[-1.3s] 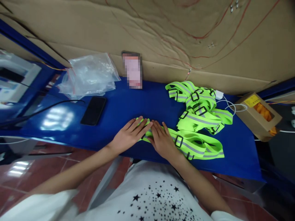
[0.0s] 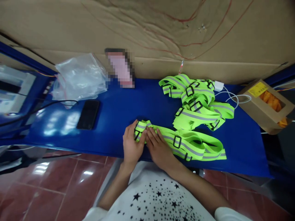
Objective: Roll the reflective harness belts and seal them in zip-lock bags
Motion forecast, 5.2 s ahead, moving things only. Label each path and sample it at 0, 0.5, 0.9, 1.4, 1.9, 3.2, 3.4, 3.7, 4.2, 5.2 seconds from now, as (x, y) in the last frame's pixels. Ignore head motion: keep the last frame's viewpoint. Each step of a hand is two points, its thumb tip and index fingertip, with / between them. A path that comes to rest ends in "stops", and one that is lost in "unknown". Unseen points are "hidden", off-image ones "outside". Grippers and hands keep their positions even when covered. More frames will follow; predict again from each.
neon green reflective harness belt: (179, 142) (172, 137) (157, 131) (159, 129) (155, 129) (155, 125) (155, 126) (156, 125) (153, 137) (157, 131)
left hand: (145, 131)/(138, 121) (139, 128)/(140, 117) (129, 124)/(132, 114) (144, 133)/(150, 122) (146, 127)/(137, 117) (152, 125)/(141, 111) (149, 124)/(143, 113) (150, 128)/(154, 120) (153, 136)/(156, 126) (155, 132)/(148, 114)
right hand: (147, 146)/(144, 133) (149, 146)/(151, 131) (146, 145)/(146, 128) (147, 141)/(147, 129) (151, 140)/(148, 129) (159, 142)/(158, 127) (157, 142)/(156, 127) (156, 141)/(156, 131) (152, 136)/(152, 119) (152, 124)/(156, 110)

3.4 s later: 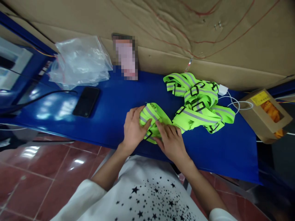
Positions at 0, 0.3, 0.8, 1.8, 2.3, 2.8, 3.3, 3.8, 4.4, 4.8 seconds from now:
neon green reflective harness belt: (154, 121) (156, 121) (151, 132) (156, 127) (152, 123) (151, 124) (143, 129) (148, 136) (149, 138) (160, 136)
left hand: (149, 118)/(144, 107) (149, 123)/(154, 114) (152, 131)/(156, 121) (155, 127)/(149, 108) (150, 116)/(148, 108) (150, 119)/(144, 107) (145, 133)/(143, 126) (142, 137)/(150, 136) (141, 137)/(150, 131) (144, 136)/(156, 129)
right hand: (155, 137)/(156, 122) (154, 136)/(155, 127) (151, 131)/(152, 113) (153, 118)/(158, 105) (151, 125)/(166, 100) (147, 134)/(146, 124) (141, 137)/(138, 125) (147, 145)/(145, 140) (152, 138)/(150, 139) (175, 128)/(162, 128)

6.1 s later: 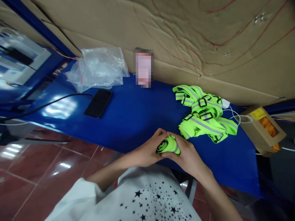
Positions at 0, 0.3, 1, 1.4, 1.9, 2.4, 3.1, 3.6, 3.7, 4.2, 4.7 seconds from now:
neon green reflective harness belt: (168, 145) (171, 138) (167, 140) (164, 141) (182, 135) (181, 134) (171, 126) (167, 123) (166, 118) (167, 129) (168, 141)
clear zip-lock bag: hidden hidden hidden (106, 65) (154, 122) (155, 127) (143, 127) hidden hidden hidden (160, 144)
left hand: (168, 154)/(172, 142) (174, 144)/(167, 125) (154, 140)/(154, 106) (127, 70)/(110, 47) (160, 134)/(160, 102) (164, 144)/(170, 113) (167, 140)/(169, 113) (170, 132)/(173, 106) unknown
right hand: (164, 153)/(166, 133) (171, 137)/(173, 132) (160, 144)/(160, 136) (162, 145)/(164, 132) (175, 139)/(182, 127) (183, 139)/(187, 126) (180, 130)/(170, 121) (164, 127)/(166, 119) (165, 124)/(167, 119) unknown

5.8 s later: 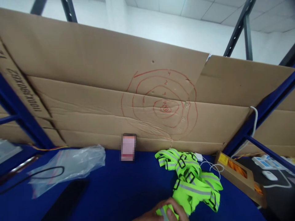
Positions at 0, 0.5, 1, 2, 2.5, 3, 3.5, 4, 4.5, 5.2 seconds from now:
neon green reflective harness belt: (167, 213) (163, 218) outside (168, 206) (163, 220) outside outside outside outside outside
clear zip-lock bag: hidden hidden hidden (163, 212) outside outside (148, 220) outside stops

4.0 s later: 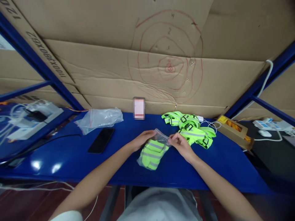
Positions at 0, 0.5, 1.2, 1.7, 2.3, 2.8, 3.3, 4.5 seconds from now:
left hand: (157, 132)/(160, 136) (159, 132)/(159, 135) (156, 131)/(160, 131) (153, 128)/(157, 130) (153, 127)/(156, 130) (158, 133)/(158, 130) (158, 135)/(161, 130) (161, 140)/(165, 134)
right hand: (169, 140)/(173, 142) (168, 140)/(166, 143) (170, 140)/(172, 144) (170, 139)/(169, 135) (170, 139)/(175, 144) (170, 140)/(174, 144) (169, 140)/(171, 143) (166, 143)/(169, 146)

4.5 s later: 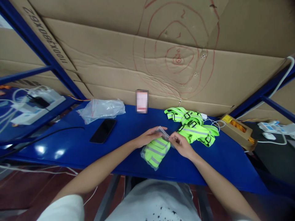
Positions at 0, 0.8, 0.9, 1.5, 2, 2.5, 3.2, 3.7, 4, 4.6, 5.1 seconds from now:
neon green reflective harness belt: (156, 153) (156, 158) (156, 158) (156, 159) (157, 160) (155, 153) (156, 153) (160, 150) (142, 138) (94, 130) (84, 135)
clear zip-lock bag: (157, 149) (157, 155) (157, 155) (157, 157) (158, 158) (156, 150) (157, 150) (161, 147) (144, 135) (95, 128) (85, 134)
left hand: (164, 135)/(167, 129) (164, 134)/(163, 137) (165, 136)/(163, 137) (164, 136)/(164, 138) (165, 138)/(166, 139) (160, 128)/(160, 131) (149, 115)/(143, 107) (158, 157)/(163, 137) (143, 143)/(140, 129) (105, 131)/(92, 124) (118, 109)/(107, 100)
right hand: (168, 138)/(171, 142) (166, 140)/(169, 143) (166, 140)/(169, 143) (166, 140)/(167, 142) (167, 141)/(168, 144) (168, 138)/(170, 144) (169, 138)/(170, 143) (172, 138)/(171, 139) (175, 135)/(172, 133) (171, 136)/(169, 137) (169, 139)/(166, 139)

